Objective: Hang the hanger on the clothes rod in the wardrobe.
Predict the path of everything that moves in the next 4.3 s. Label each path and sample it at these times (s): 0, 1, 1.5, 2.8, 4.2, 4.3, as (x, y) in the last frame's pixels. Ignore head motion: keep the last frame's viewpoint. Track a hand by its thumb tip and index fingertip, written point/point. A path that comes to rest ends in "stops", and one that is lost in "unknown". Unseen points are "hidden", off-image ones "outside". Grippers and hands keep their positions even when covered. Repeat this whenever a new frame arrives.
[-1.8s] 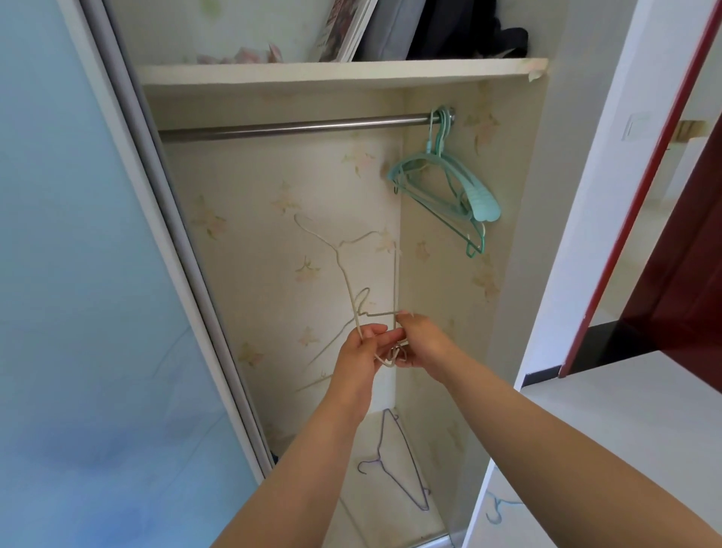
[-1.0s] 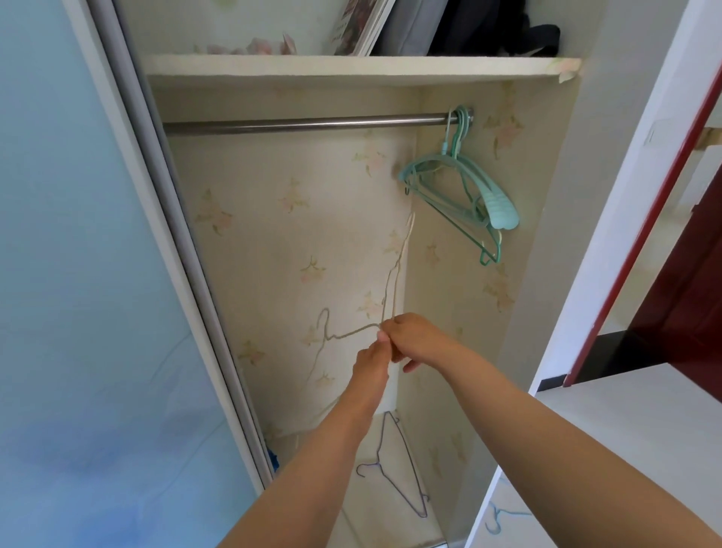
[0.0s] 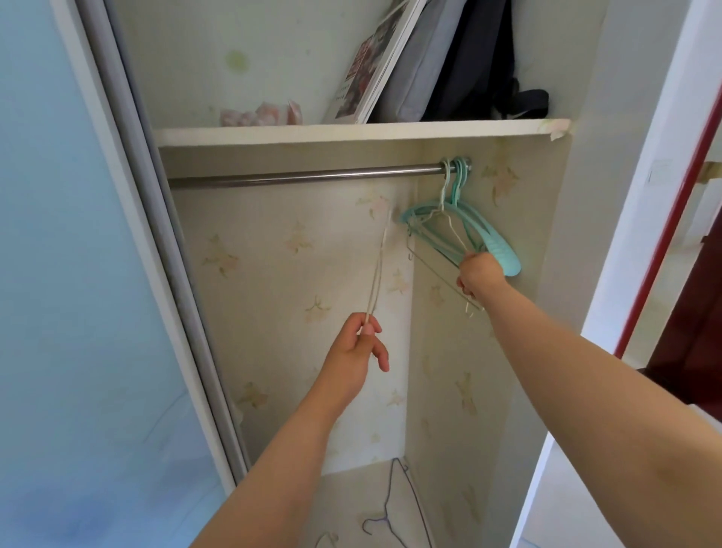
white wire hanger: (378, 271) (450, 247) (454, 258) stops
white wire hanger: (326, 540) (326, 540) (326, 540) (326, 540) outside outside
purple wire hanger: (400, 511) (400, 511) (400, 511) (400, 511) (409, 524) (410, 533)
left hand: (366, 325)/(379, 334) (470, 263)/(471, 273) (433, 380)/(423, 371) outside outside outside
right hand: (466, 258)/(457, 270) (507, 285)/(506, 276) (504, 424)/(492, 426) outside outside outside

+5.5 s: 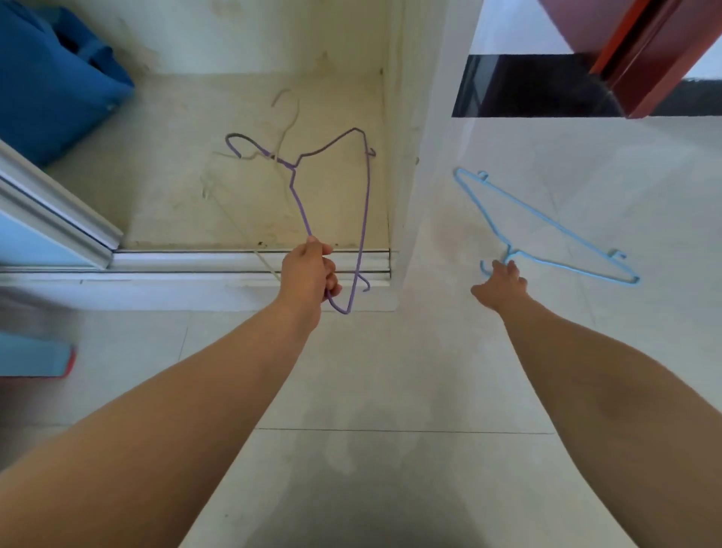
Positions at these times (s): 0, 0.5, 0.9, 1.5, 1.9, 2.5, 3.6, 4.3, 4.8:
white wire hanger: (257, 198) (243, 199) (245, 125) hidden hidden hidden hidden hidden hidden
purple wire hanger: (332, 201) (331, 207) (282, 155) hidden hidden hidden hidden hidden hidden
light blue wire hanger: (536, 232) (513, 262) (480, 327) hidden hidden hidden hidden hidden hidden
left hand: (312, 239)/(331, 253) (299, 238)/(316, 253) (269, 206)/(276, 222) unknown
right hand: (476, 289)/(493, 263) (461, 299)/(460, 289) (465, 204)/(473, 177) unknown

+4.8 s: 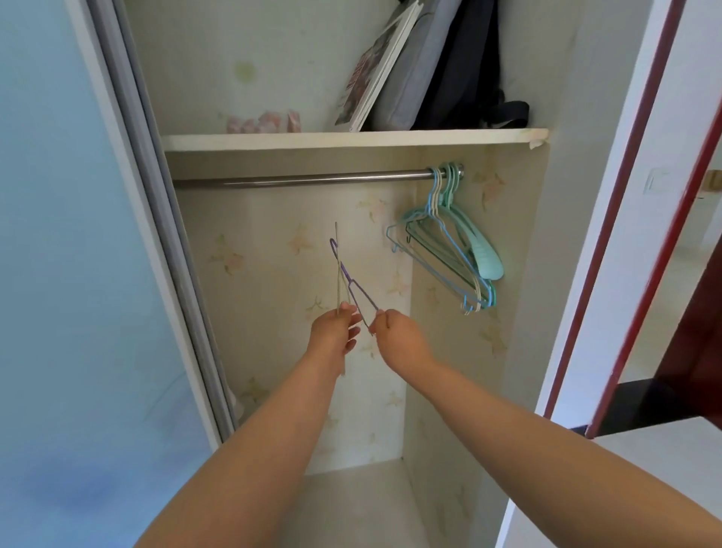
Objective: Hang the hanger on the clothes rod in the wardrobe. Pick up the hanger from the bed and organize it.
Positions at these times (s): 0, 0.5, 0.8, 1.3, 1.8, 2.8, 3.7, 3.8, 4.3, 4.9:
white wire hanger: (338, 288) (304, 286) (319, 229) (424, 253) stops
purple wire hanger: (359, 296) (414, 345) (415, 356) (439, 402) (400, 403) (306, 312) (343, 308) (368, 273) (404, 251) (435, 271)
left hand: (348, 305)/(359, 310) (285, 316)/(294, 341) (316, 267)/(321, 282) (381, 236)/(376, 260) (369, 361)/(359, 372) (299, 300)/(281, 312) (285, 242)/(294, 251) (302, 260)/(309, 268) (332, 309)/(341, 313) (515, 470)/(521, 474)
right hand: (379, 311)/(373, 330) (427, 290)/(426, 315) (436, 303)/(433, 327) (463, 328)/(462, 349) (445, 299)/(463, 318) (383, 439)/(426, 387) (416, 361)/(416, 382) (423, 328)/(418, 347) (432, 276)/(430, 280) (573, 494)/(576, 501)

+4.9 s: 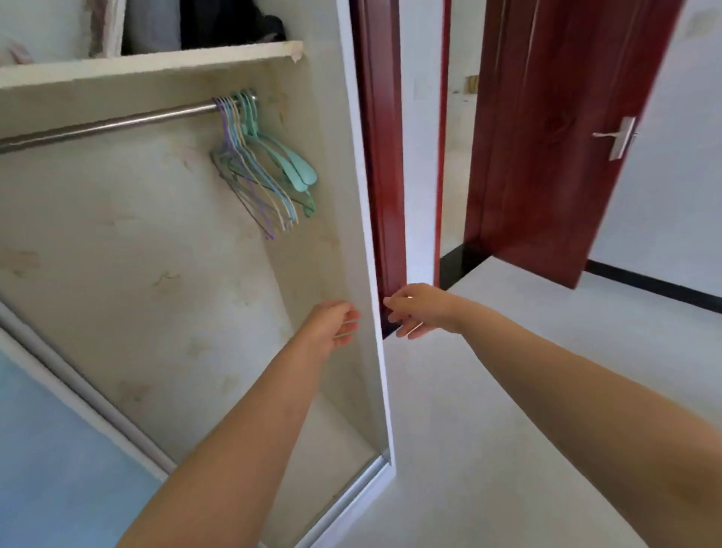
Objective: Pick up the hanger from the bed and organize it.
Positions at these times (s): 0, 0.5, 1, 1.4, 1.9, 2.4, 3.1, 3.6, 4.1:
left hand: (351, 306)/(355, 307) outside outside outside outside outside outside outside outside
right hand: (381, 298)/(389, 306) outside outside outside outside outside outside outside unknown

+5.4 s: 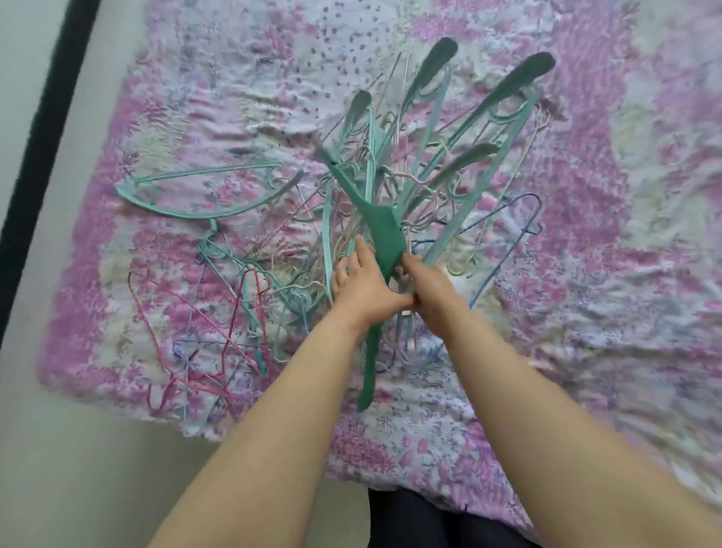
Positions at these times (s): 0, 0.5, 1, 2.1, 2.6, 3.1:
dark green plastic hanger: (384, 237) (366, 366) outside outside hidden hidden
bunch of mint and pink hangers: (412, 192) (407, 241) (404, 189) (361, 352) (325, 376) (215, 447)
left hand: (416, 295)/(355, 234) (425, 345)/(423, 298) unknown
right hand: (397, 260)/(389, 268) (374, 289)/(384, 287) unknown

